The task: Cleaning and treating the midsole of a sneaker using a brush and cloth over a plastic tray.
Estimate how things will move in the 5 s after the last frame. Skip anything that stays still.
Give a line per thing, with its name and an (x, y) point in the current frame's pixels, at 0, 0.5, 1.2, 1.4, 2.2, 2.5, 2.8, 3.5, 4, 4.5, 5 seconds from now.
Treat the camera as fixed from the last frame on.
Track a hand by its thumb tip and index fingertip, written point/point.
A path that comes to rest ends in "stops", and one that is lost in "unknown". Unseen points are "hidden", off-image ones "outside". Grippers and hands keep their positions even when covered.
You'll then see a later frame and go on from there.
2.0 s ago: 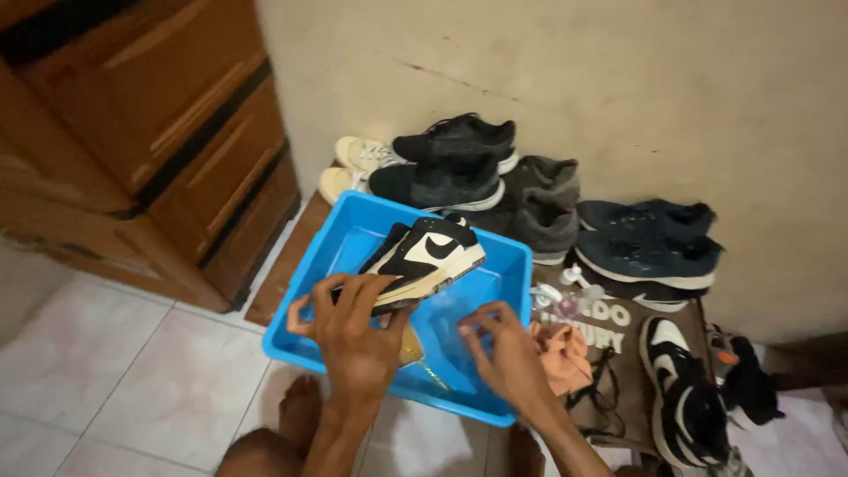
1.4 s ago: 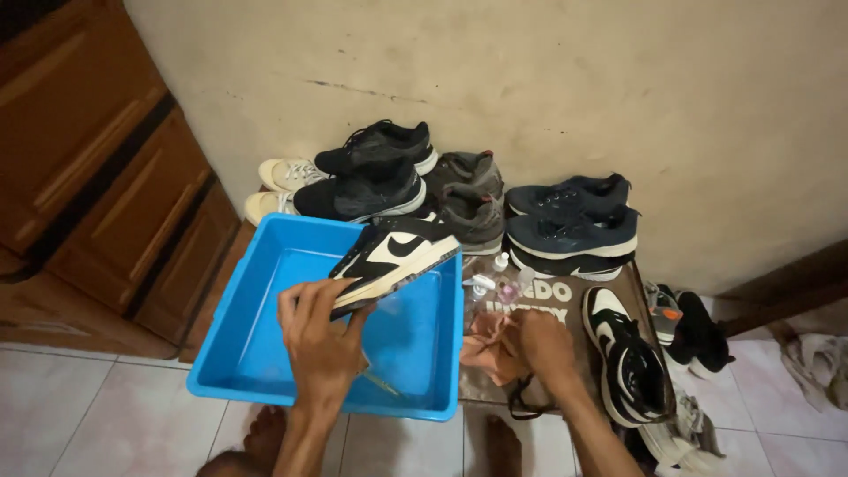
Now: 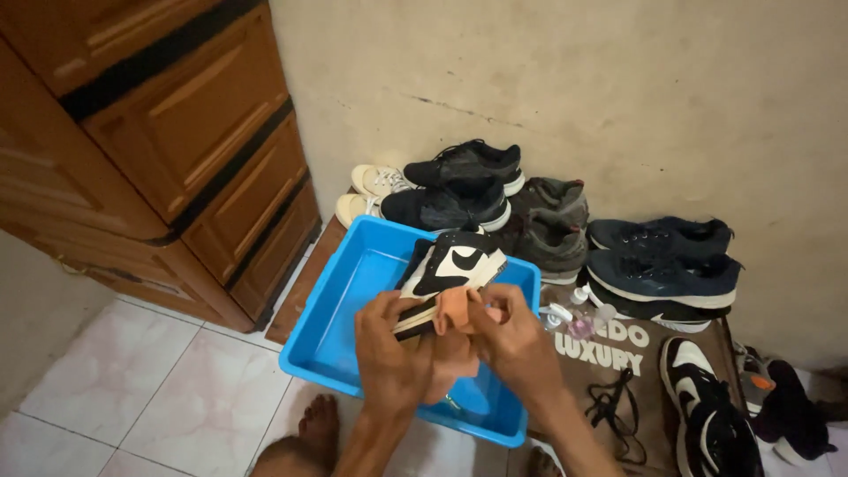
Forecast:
black and white Nike sneaker: (447, 278) (441, 286) (452, 285) (449, 287) (446, 285) (446, 288) (448, 293) (452, 291) (465, 289) (470, 293) (456, 290)
peach cloth: (453, 338) (489, 316) (461, 330) (475, 330) (541, 292) (553, 288) (507, 307) (532, 299) (554, 297) (548, 314) (531, 317)
left hand: (456, 379)/(419, 346) (442, 377)/(409, 345) (434, 349)/(405, 310) (430, 347)/(403, 309) (428, 340)/(377, 306) (434, 343)/(394, 308) (429, 352)/(399, 309) (441, 342)/(388, 302) (432, 338)/(376, 292) (442, 344)/(416, 310) (430, 340)/(420, 312)
right hand: (488, 362)/(487, 344) (515, 316)/(519, 297) (478, 332)/(472, 332) (489, 325)/(485, 309) (565, 278)/(576, 267) (572, 274)/(575, 280) (514, 301)/(518, 290) (529, 308)/(532, 270) (553, 280)/(564, 255) (579, 264)/(558, 268) (538, 277)/(531, 270)

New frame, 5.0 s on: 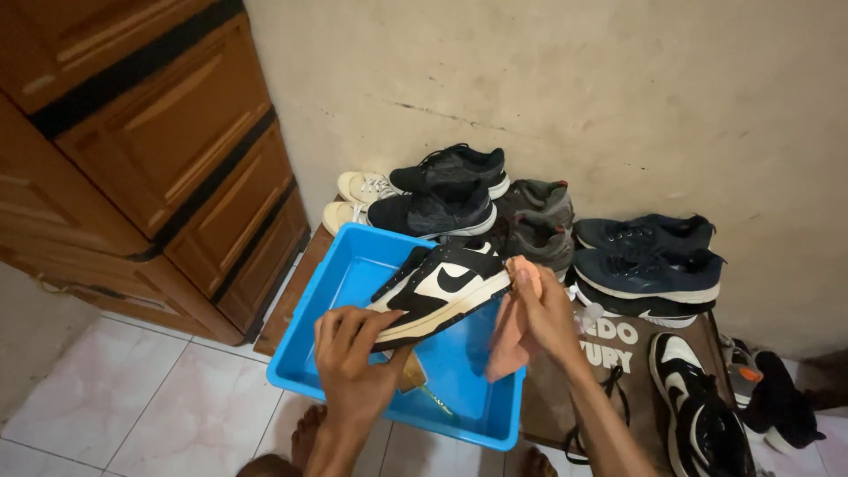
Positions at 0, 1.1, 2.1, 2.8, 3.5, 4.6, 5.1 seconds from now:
peach cloth: (514, 315) (517, 329) (483, 287) (523, 274) (480, 305) (447, 325) (507, 290)
right hand: (521, 275)/(515, 268) (573, 278)/(541, 278) (499, 286)/(512, 263) (501, 278)/(521, 251) (470, 307)/(469, 288) (435, 359)/(419, 341) (490, 315)/(486, 288)

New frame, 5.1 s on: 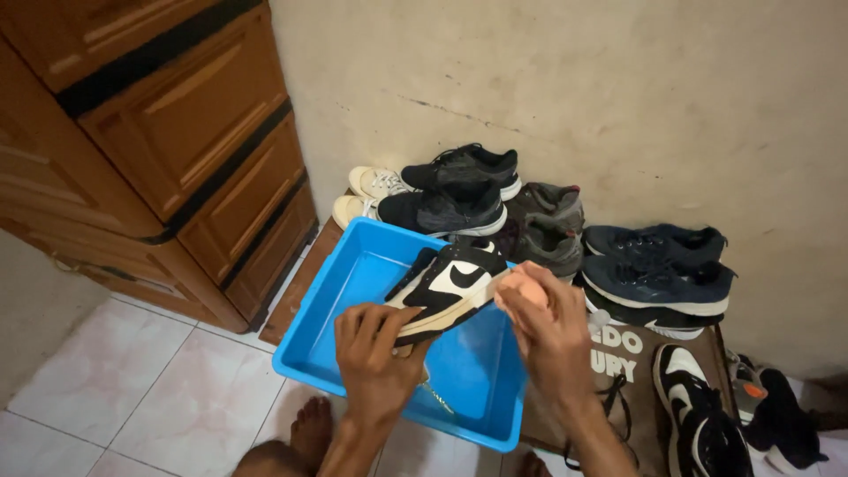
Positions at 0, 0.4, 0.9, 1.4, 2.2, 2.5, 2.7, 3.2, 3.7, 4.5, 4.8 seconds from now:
black and white Nike sneaker: (447, 289) (446, 289) (441, 289) (441, 293) (446, 291) (445, 290) (442, 287) (449, 284) (442, 300) (390, 307) (392, 309)
peach cloth: (521, 291) (486, 313) (496, 303) (515, 295) (496, 335) (485, 353) (466, 362) (540, 304) (529, 351) (515, 360) (448, 343)
left hand: (434, 335)/(420, 311) (438, 338)/(427, 314) (432, 341)/(422, 315) (429, 343)/(419, 317) (435, 337)/(433, 315) (430, 338)/(436, 313) (422, 339)/(427, 311) (420, 339)/(411, 312) (410, 346)/(418, 320) (402, 320)/(426, 271) (424, 350)/(426, 274)
right hand: (502, 315)/(500, 288) (480, 335)/(462, 321) (493, 321)/(473, 299) (503, 318)/(496, 288) (486, 329)/(480, 302) (471, 347)/(462, 319) (457, 377)/(439, 355) (523, 312)/(556, 258) (525, 321)/(521, 263) (492, 354)/(511, 286) (429, 359)/(428, 327)

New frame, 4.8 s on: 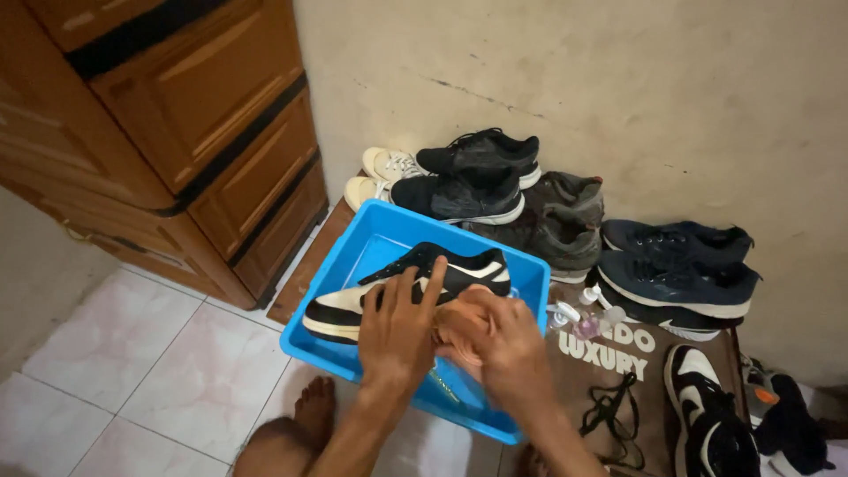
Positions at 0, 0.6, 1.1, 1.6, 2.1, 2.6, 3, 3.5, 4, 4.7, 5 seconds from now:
black and white Nike sneaker: (404, 294) (400, 287) (413, 288) (413, 295) (405, 296) (407, 293) (410, 295) (418, 292) (426, 283) (451, 289) (443, 286)
peach cloth: (461, 331) (510, 320) (545, 322) (492, 323) (505, 311) (500, 320) (509, 331) (547, 323) (553, 332) (503, 356) (548, 340)
left hand: (434, 337)/(440, 260) (410, 325)/(421, 254) (417, 335)/(421, 257) (420, 329)/(437, 264) (416, 328)/(430, 262) (411, 330)/(426, 260) (420, 333)/(431, 261) (441, 330)/(427, 259) (440, 318)/(420, 250) (461, 328)/(432, 267) (448, 325)/(434, 264)
right hand: (441, 347)/(442, 314) (501, 325)/(495, 295) (546, 310)/(552, 274) (463, 330)/(459, 310) (489, 307)/(508, 282) (490, 326)/(483, 291) (498, 330)/(508, 300) (530, 305)/(541, 283) (536, 326)/(544, 298) (474, 370)/(494, 333) (541, 341)/(573, 296)

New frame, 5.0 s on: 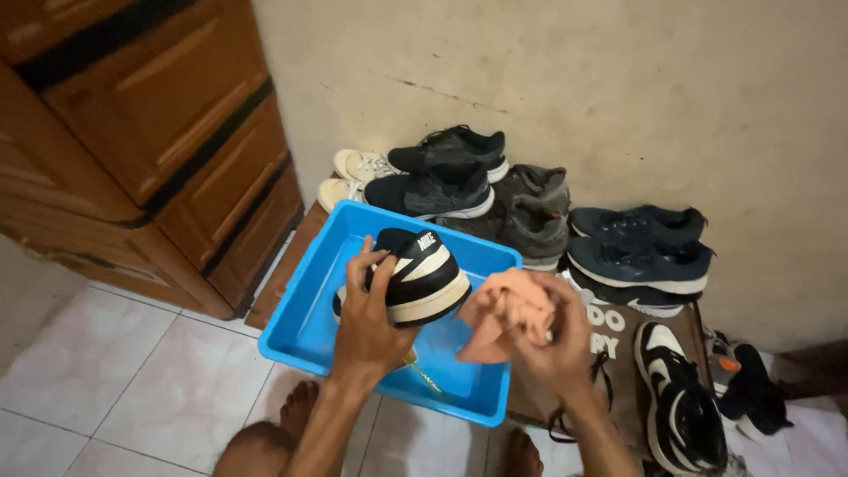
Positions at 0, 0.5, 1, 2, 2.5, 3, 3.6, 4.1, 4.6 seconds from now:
black and white Nike sneaker: (412, 278) (424, 273) (438, 273) (408, 271) (407, 276) (410, 281) (410, 284) (423, 271) (396, 250)
peach cloth: (505, 315) (565, 347) (533, 363) stops
clear spray bottle with white nozzle: (533, 299) (533, 299) (533, 299) (555, 309) (497, 341) (489, 339) (489, 336) (536, 316) (561, 301)
left hand: (419, 317)/(401, 258) (411, 292)/(398, 250) (437, 302)/(410, 249) (410, 299)/(407, 257) (410, 311)/(412, 262) (415, 317)/(417, 265) (418, 320)/(418, 267) (432, 309)/(405, 244) (428, 278)/(370, 224)
right hand: (509, 324)/(536, 278) (575, 342)/(592, 328) (549, 329)/(566, 316) (519, 301)/(500, 309) (496, 295)/(468, 341) (479, 290)/(467, 343) (477, 288)/(472, 345) (526, 279)/(508, 290) (558, 281)/(550, 284)

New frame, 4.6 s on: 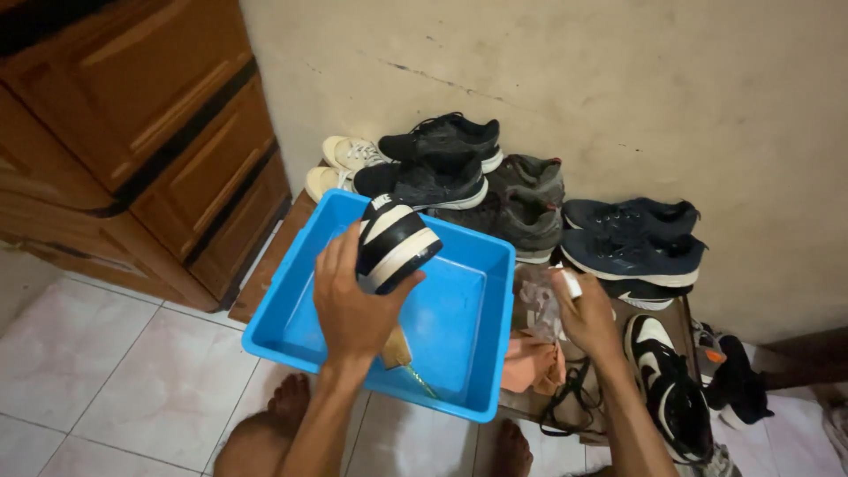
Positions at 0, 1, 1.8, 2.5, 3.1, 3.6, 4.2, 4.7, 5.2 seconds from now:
black and white Nike sneaker: (391, 245) (392, 254) (367, 258) (368, 258) (371, 256) (386, 258) (399, 263) stops
clear spray bottle with white nozzle: (559, 298) (539, 291) (528, 296) (528, 296) (528, 296) (528, 296) hidden hidden hidden
green-handled toothbrush: (420, 380) (420, 380) (427, 340) (432, 316) (453, 295) (473, 290) (466, 307) (482, 286) (472, 289)
left hand: (423, 274)/(363, 218) (401, 284)/(378, 225) (385, 293)/(370, 229) (386, 288)/(370, 226) (388, 287)/(371, 223) (402, 293)/(380, 228) (417, 299)/(393, 232) stops
right hand: (556, 278)/(548, 280) (536, 299)/(551, 281) (424, 359)/(435, 353) (454, 324)/(456, 329) (466, 310)/(464, 311) (496, 302)/(494, 309) (490, 302)/(492, 301) (505, 277)/(503, 285) (494, 280)/(491, 293)

